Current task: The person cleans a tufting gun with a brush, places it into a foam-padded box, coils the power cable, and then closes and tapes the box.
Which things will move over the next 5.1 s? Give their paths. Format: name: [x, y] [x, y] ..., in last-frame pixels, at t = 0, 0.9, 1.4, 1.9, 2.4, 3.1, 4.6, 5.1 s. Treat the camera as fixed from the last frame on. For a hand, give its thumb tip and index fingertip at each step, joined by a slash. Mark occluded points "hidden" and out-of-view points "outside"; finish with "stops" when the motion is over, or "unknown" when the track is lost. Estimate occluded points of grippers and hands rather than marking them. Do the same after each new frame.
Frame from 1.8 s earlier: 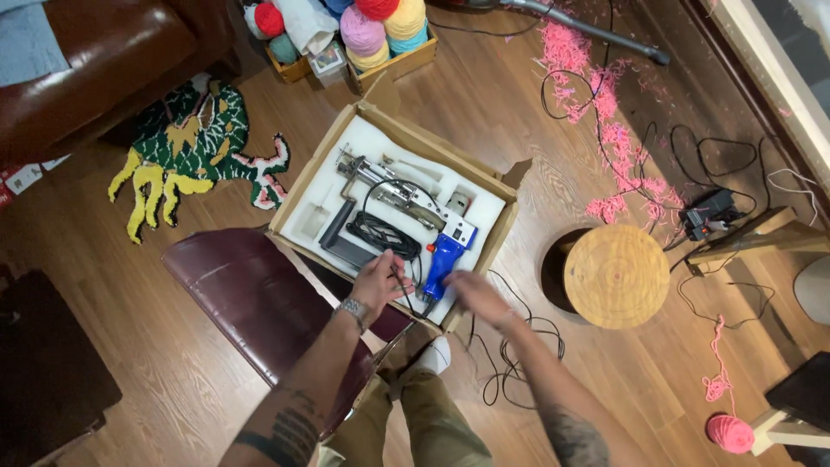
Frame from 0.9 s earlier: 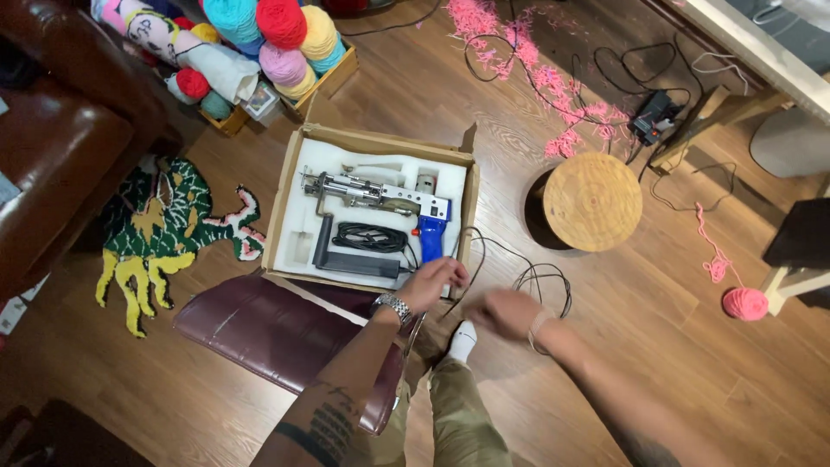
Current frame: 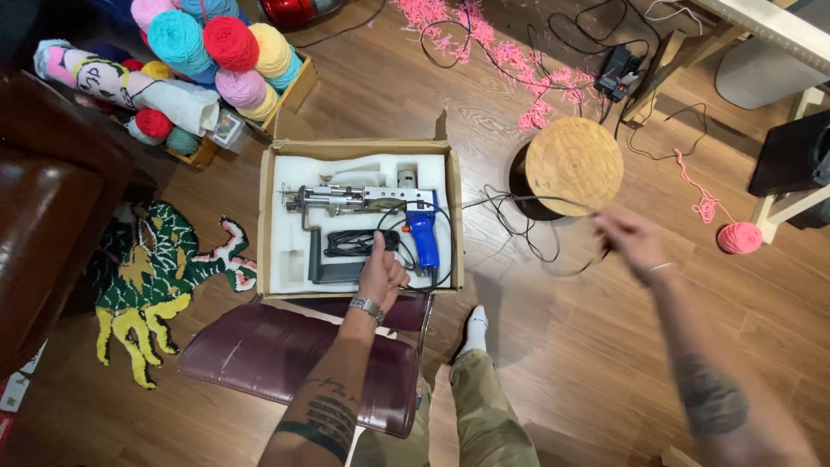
black power cable: [447, 227] [465, 262] [478, 250] [464, 245] [455, 235] [410, 222] [473, 249] [449, 247]
left hand: [375, 232]/[378, 270] [453, 243]/[445, 280] [426, 245]/[426, 256] [424, 207]/[422, 222] [396, 207]/[401, 230] [349, 222]/[365, 238] [416, 222]/[410, 243] [392, 214]/[377, 244]
right hand: [598, 224]/[591, 224] [478, 267]/[462, 233] [515, 220]/[522, 233] [488, 231]/[496, 245] [502, 217]/[496, 227] [577, 297]/[570, 298] [502, 226]/[520, 239] [555, 248]/[560, 254]

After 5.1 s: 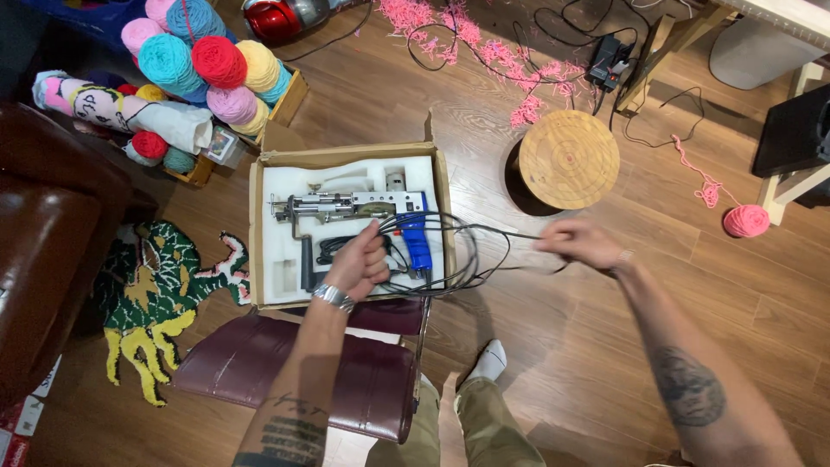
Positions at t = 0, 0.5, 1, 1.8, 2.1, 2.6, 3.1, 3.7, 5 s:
black power cable: [434, 250] [405, 241] [445, 247] [454, 254] [461, 261] [457, 270] [433, 265] [422, 246] [449, 273]
left hand: [374, 221]/[360, 252] [350, 225]/[356, 254] [404, 218]/[417, 244] [401, 229]/[392, 258] [398, 231]/[394, 260] [404, 238]/[389, 266] [372, 237]/[361, 264] [373, 230]/[388, 255] [400, 240]/[385, 269]
right hand: [543, 245]/[549, 250] [555, 292]/[549, 287] [449, 280]/[446, 269] [487, 227]/[492, 233] [485, 239]/[493, 244] [503, 251]/[517, 266] [612, 246]/[608, 246] [480, 321]/[479, 309] [529, 243]/[528, 202]

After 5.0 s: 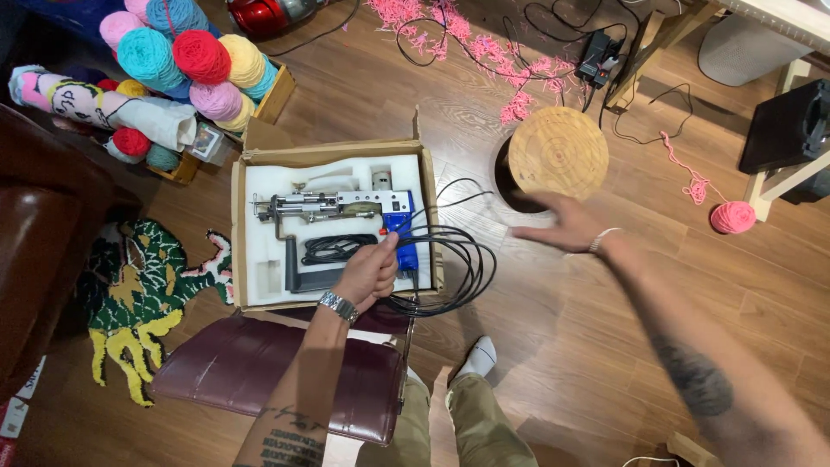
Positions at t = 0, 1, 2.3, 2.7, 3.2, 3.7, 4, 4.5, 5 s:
black power cable: [441, 269] [441, 258] [445, 256] [431, 257] [390, 235] [398, 241] [432, 270] [433, 251] [447, 255]
left hand: [392, 235]/[377, 264] [379, 239]/[376, 264] [388, 224]/[375, 254] [374, 230]/[354, 256] [328, 228]/[328, 258] [358, 226]/[375, 253] [414, 239]/[423, 261] [368, 230]/[367, 264] [383, 225]/[384, 262]
right hand: [522, 239]/[522, 197] [473, 235]/[472, 236] [477, 224]/[466, 211] [507, 238]/[500, 230] [576, 272]/[576, 266] [475, 300]/[476, 294] [421, 274]/[426, 247] [473, 229]/[480, 234] [487, 213]/[501, 241]

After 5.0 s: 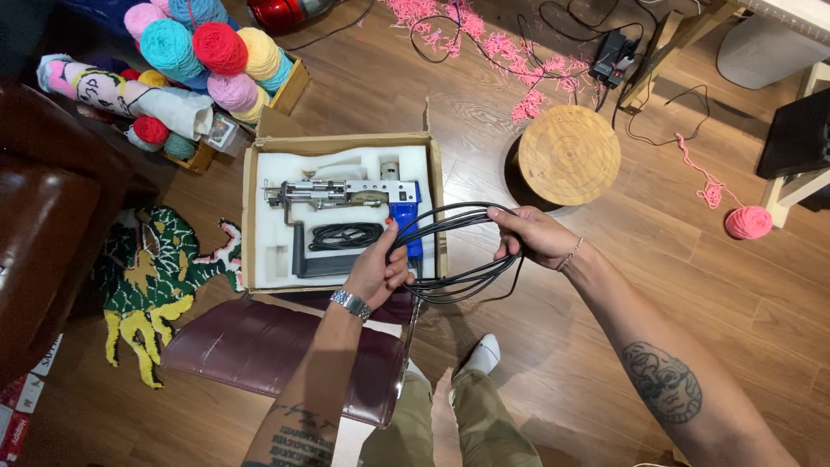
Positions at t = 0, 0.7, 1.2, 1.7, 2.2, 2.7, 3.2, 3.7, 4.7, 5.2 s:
black power cable: [454, 252] [454, 277] [408, 243] [436, 250] [431, 242] [418, 223] [393, 222] [396, 222] [415, 222] [408, 227]
left hand: [390, 222]/[391, 257] [409, 233]/[387, 265] [343, 223]/[340, 258] [375, 217]/[366, 251] [389, 205]/[386, 241] [382, 196]/[386, 231] [331, 200]/[339, 229] [337, 218]/[341, 243] [345, 201]/[371, 226] [352, 200]/[375, 232]
right hand: [494, 210]/[508, 238] [527, 212]/[524, 217] [619, 262]/[633, 272] [509, 216]/[501, 216] [470, 235]/[452, 229] [505, 268]/[494, 267] [666, 289]/[659, 289] [489, 257]/[480, 255] [431, 259]/[415, 260] [435, 271]/[434, 277]

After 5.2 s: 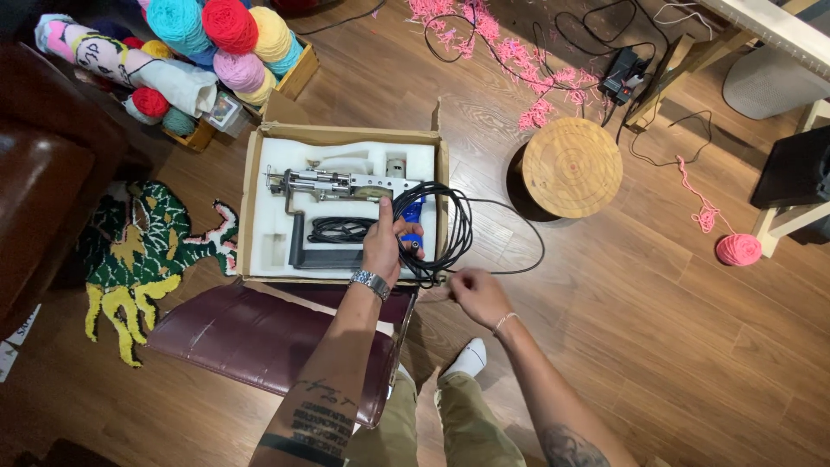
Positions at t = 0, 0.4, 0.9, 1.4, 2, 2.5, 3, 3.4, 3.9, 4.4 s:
black power cable: [432, 230] [442, 221] [449, 245] [453, 239] [449, 241] [418, 226] [427, 235] [411, 227] [386, 222] [388, 228]
left hand: [380, 197]/[399, 232] [391, 199]/[417, 224] [408, 200]/[417, 239] [367, 197]/[401, 245] [394, 196]/[401, 236] [363, 192]/[384, 226] [378, 195]/[379, 232] [346, 201]/[356, 234] [349, 217]/[349, 214] [356, 243]/[339, 225]
right hand: [453, 276]/[450, 282] [401, 249]/[405, 235] [350, 79]/[342, 84] [467, 173]/[461, 169] [475, 236]/[467, 219] [507, 211]/[503, 213] [517, 217]/[514, 209] [470, 219]/[442, 224] [421, 213]/[419, 212] [428, 209]/[427, 197]

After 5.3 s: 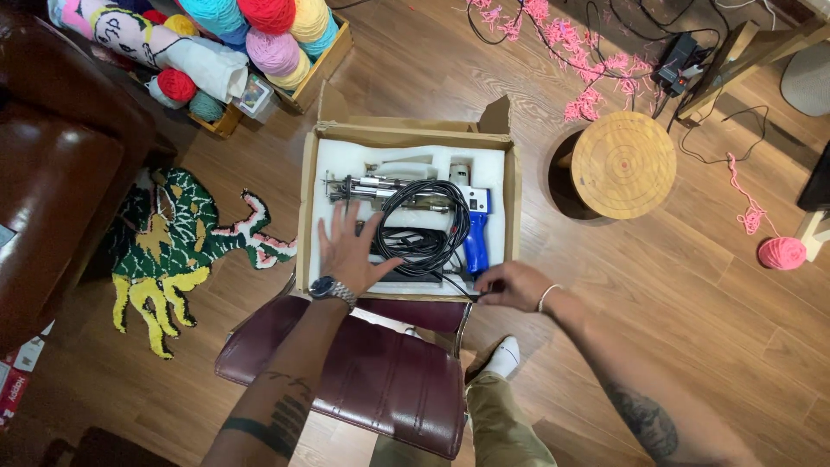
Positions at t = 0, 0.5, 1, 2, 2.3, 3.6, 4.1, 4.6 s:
cardboard tufting gun box: [409, 213] [409, 213] [411, 196] [392, 155] [380, 168] [378, 233] [375, 243] [383, 234]
left hand: [401, 264]/[378, 212] [390, 263]/[352, 202] [311, 206]/[302, 184] [284, 208]/[281, 208] [202, 192]/[240, 190] [258, 189]/[284, 209] [300, 248]/[286, 245] [303, 259]/[286, 249]
right hand: [481, 297]/[478, 289] [467, 292]/[470, 289] [515, 116]/[516, 123] [511, 109]/[505, 98] [506, 182]/[509, 180] [531, 169]/[514, 187] [516, 256]/[514, 263] [509, 277]/[503, 266]

